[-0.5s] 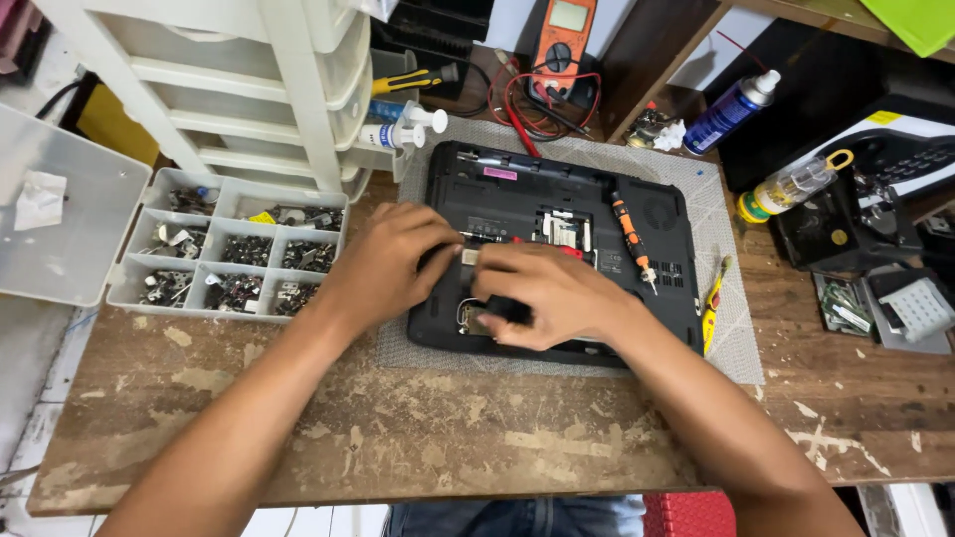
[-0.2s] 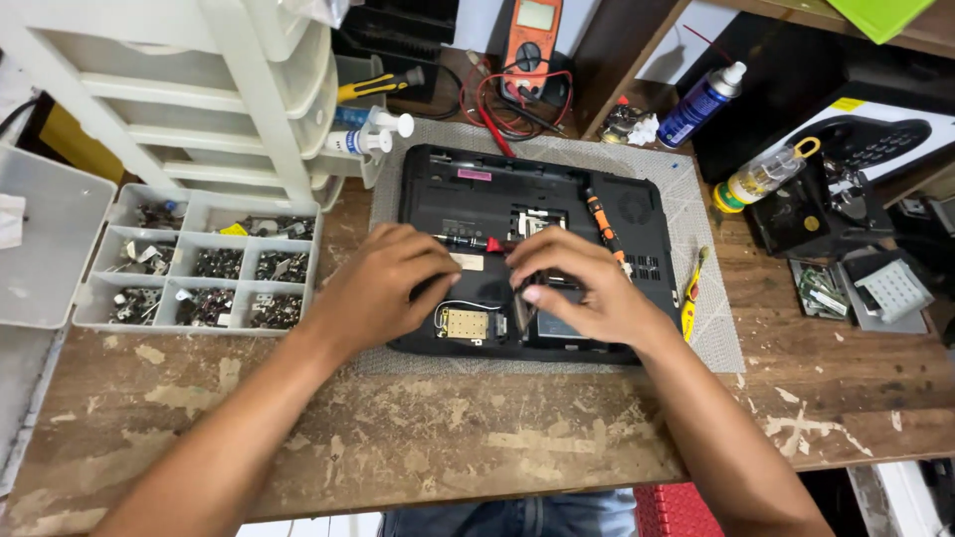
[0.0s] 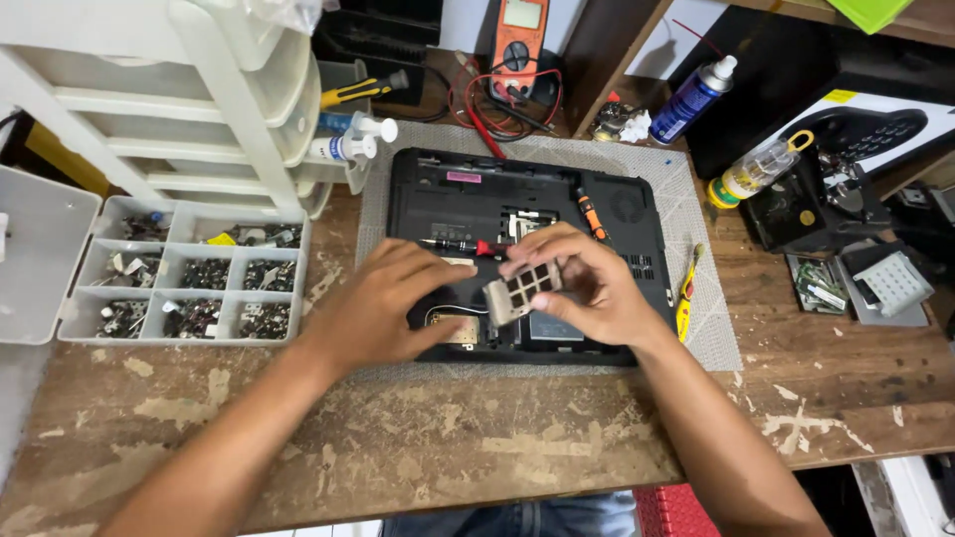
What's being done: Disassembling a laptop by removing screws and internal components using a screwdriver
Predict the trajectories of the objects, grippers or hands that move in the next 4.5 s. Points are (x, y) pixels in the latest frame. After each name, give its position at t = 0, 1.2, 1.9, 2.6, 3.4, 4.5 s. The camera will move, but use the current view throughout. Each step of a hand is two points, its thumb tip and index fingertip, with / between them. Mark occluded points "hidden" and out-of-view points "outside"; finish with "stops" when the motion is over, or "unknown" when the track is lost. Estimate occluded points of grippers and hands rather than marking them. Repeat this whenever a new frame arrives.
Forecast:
silver metal bracket with black squares: (522, 291) (481, 279) (501, 297) (591, 267) (547, 255) (560, 272)
yellow toothbrush: (688, 292) (688, 292) (688, 292) (684, 297) (680, 235) (628, 254)
left hand: (462, 321)/(474, 277) (459, 306)/(464, 252) (511, 319)/(517, 253) (604, 297)/(592, 250) (569, 288)/(545, 218) (582, 296)/(584, 259)
right hand: (530, 302)/(527, 264) (510, 299)/(509, 250) (541, 317)/(535, 264) (666, 299)/(684, 290) (682, 246)/(664, 243) (626, 257)/(627, 260)

